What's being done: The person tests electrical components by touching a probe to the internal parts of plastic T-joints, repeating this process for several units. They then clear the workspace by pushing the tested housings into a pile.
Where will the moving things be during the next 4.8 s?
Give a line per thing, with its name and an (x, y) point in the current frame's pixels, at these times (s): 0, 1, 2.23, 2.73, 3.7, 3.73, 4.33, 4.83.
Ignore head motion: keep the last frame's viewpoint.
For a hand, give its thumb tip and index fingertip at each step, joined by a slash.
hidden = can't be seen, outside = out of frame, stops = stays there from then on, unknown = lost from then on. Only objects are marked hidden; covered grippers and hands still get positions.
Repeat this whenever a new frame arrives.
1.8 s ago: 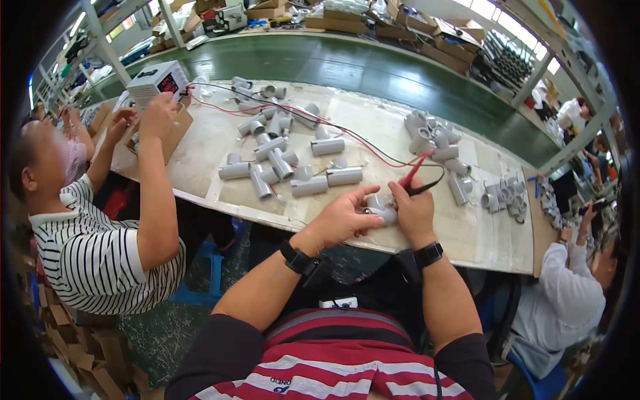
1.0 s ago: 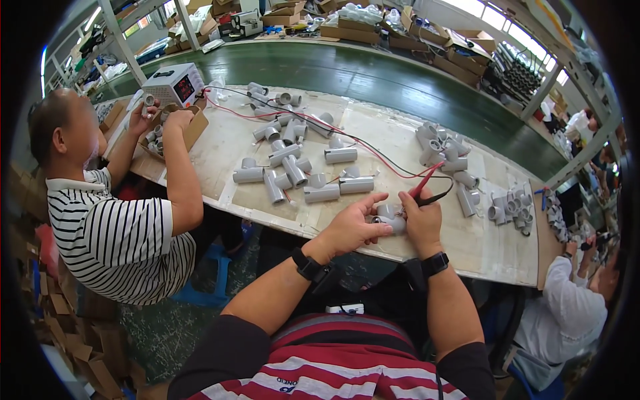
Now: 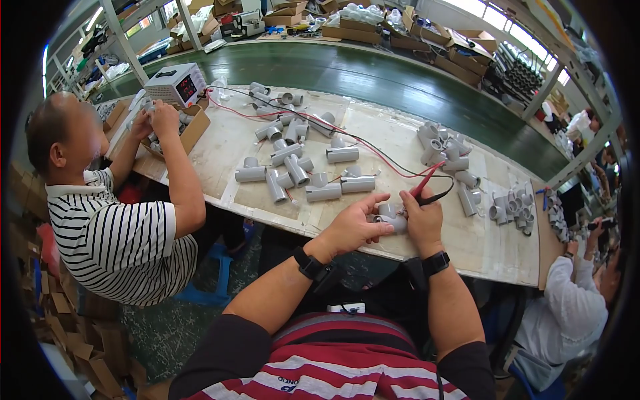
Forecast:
red and black test probes: (421, 193) (442, 196) (299, 129) (337, 108) (451, 219) (453, 215) (457, 146) (442, 159)
grey plastic T-joint: (391, 219) (235, 145) hidden hidden hidden hidden hidden hidden
grey plastic T-joint: hidden hidden hidden hidden hidden hidden (450, 176) (437, 203)
left hand: (390, 229)/(389, 197) (238, 135)/(231, 135) (269, 179)/(246, 138) (260, 174)/(241, 138) (447, 141)/(437, 111) (450, 137)/(439, 109) (448, 137)/(447, 136) (425, 161)/(423, 157)
right hand: (403, 193)/(407, 198) (426, 192)/(427, 196) (280, 142)/(290, 146) (318, 118)/(327, 116) (435, 210)/(441, 210) (438, 207)/(444, 207) (465, 156)/(458, 145) (446, 172)/(437, 158)

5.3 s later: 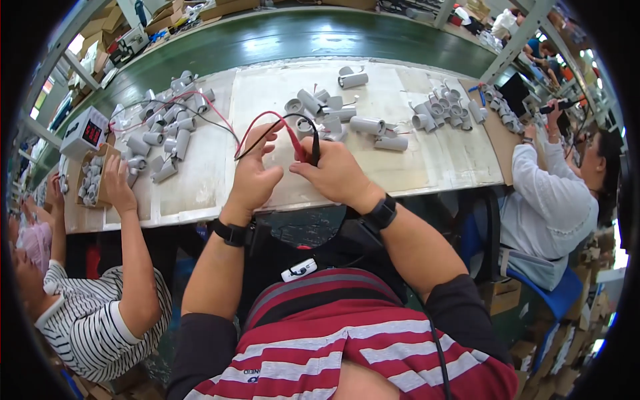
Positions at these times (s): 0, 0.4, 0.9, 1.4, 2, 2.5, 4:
red and black test probes: (306, 152) (297, 154) (303, 149) (313, 152) (318, 155) (310, 140) (284, 153)
grey plastic T-joint: hidden (304, 125) hidden hidden (299, 128) (261, 185) (246, 181)
left hand: (288, 159)/(285, 126) (310, 166)/(316, 153) (319, 162)/(323, 155) (286, 148)/(282, 129) (307, 137)/(303, 115) (262, 174)/(261, 162) (217, 170)/(256, 181)
right hand: (291, 169)/(300, 163) (285, 176)/(287, 163) (290, 172)/(290, 160) (297, 169)/(301, 163) (301, 168)/(305, 164) (286, 148)/(287, 147) (264, 163)/(267, 162)

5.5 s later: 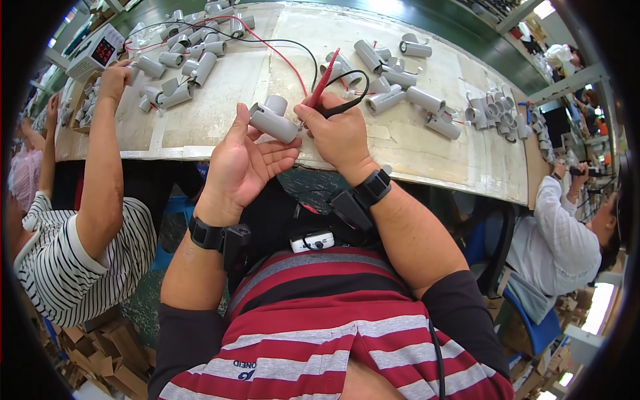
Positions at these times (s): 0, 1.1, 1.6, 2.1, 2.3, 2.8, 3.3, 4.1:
red and black test probes: (322, 101) (415, 50) (417, 59) (362, 90) (343, 93) (331, 93) stops
grey plastic T-joint: (273, 120) (211, 75) (219, 77) stops
grey plastic T-joint: (342, 70) (342, 70) (354, 75) (293, 131) (290, 135) stops
left hand: (237, 103)/(282, 123) (207, 74)/(206, 74) (340, 72)/(357, 62) (290, 115)/(298, 112) (287, 115)/(298, 118) (290, 116)/(300, 118) (290, 119)/(300, 116) (292, 121)/(299, 112)
right hand: (298, 108)/(302, 109) (387, 39)/(383, 43) (393, 52)/(388, 52) (338, 87)/(336, 89) (316, 95)/(318, 98) (307, 102)/(312, 105) stops

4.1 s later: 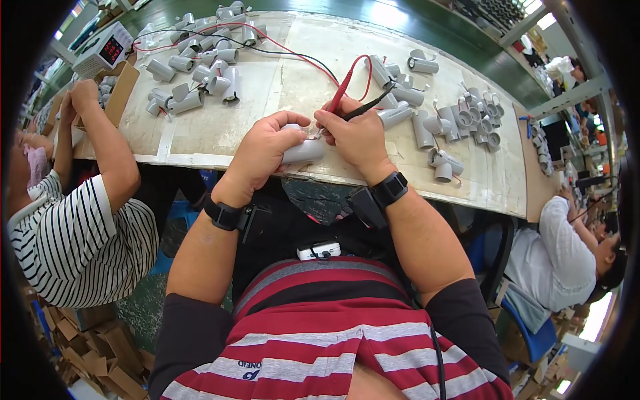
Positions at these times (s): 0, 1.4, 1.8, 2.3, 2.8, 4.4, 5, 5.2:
red and black test probes: (341, 107) (343, 108) (341, 106) (392, 59) (426, 49) (340, 109) stops
grey plastic T-joint: (302, 149) (300, 150) (299, 145) (197, 57) hidden hidden hidden hidden
grey plastic T-joint: (395, 115) (395, 115) (395, 115) (395, 115) (410, 116) (301, 120) stops
left hand: (303, 133)/(309, 124) (304, 127)/(309, 123) (298, 133)/(297, 120) (196, 63)/(186, 55) (375, 111)/(368, 92) (305, 131)/(298, 99) stops
right hand: (318, 113)/(322, 117) (319, 113)/(322, 115) (317, 112)/(321, 117) (364, 65)/(366, 69) (401, 47)/(404, 51) (317, 112)/(321, 115) stops

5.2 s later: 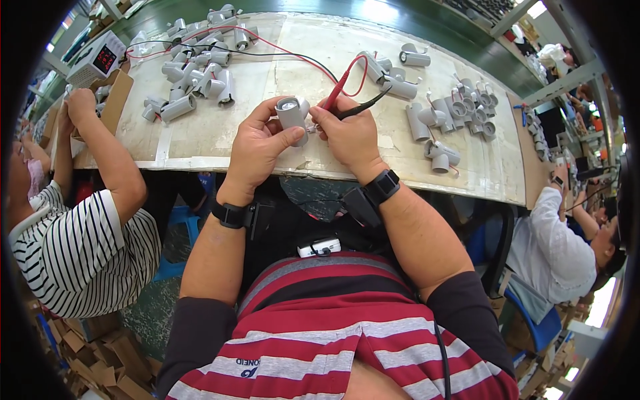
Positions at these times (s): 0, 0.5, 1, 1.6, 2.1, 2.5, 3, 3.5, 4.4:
red and black test probes: (339, 104) (339, 106) (342, 107) (426, 42) (437, 47) (427, 69) (366, 106) (361, 107) (360, 107)
grey plastic T-joint: (292, 119) (291, 119) (288, 118) (156, 60) hidden hidden hidden hidden hidden
grey plastic T-joint: (372, 67) (372, 67) (372, 67) (372, 67) (386, 65) (340, 84) (318, 116) stops
left hand: (302, 130)/(293, 99) (303, 132)/(294, 100) (304, 126)/(293, 99) (163, 50)/(151, 54) (372, 74)/(387, 68) (342, 86)/(339, 70) (314, 111)/(309, 100) stops
right hand: (312, 110)/(316, 112) (314, 110)/(317, 112) (315, 111)/(317, 113) (403, 48)/(405, 48) (414, 49)/(417, 48) (400, 67)/(398, 67) (342, 107)/(344, 110) (338, 109)/(341, 111) (337, 108)/(340, 111)

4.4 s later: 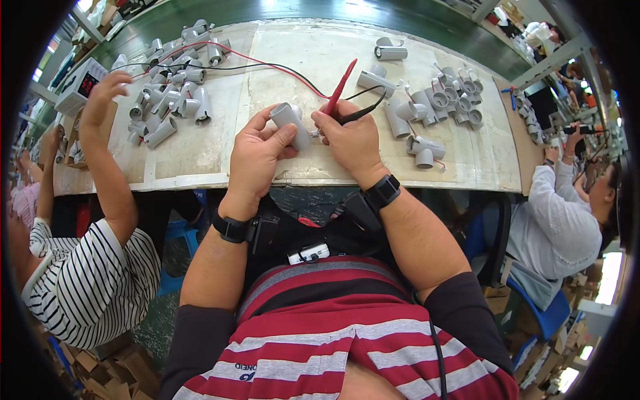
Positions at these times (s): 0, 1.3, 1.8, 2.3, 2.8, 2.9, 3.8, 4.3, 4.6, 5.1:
red and black test probes: (338, 110) (412, 4) (425, 44) (356, 104) (349, 117) stops
grey plastic T-joint: (291, 126) (146, 81) (156, 92) stops
grey plastic T-joint: (376, 83) (376, 83) (380, 81) (304, 154) (309, 159) (309, 159) (311, 158) (309, 149) stops
left hand: (292, 125)/(285, 107) (162, 72)/(144, 69) (372, 101)/(385, 87) (311, 170)/(313, 131) (311, 175)/(315, 136) unknown
right hand: (315, 114)/(319, 116) (387, 16)/(395, 13) (402, 48)/(407, 43) (333, 108)/(333, 111) (328, 122)/(328, 123) stops

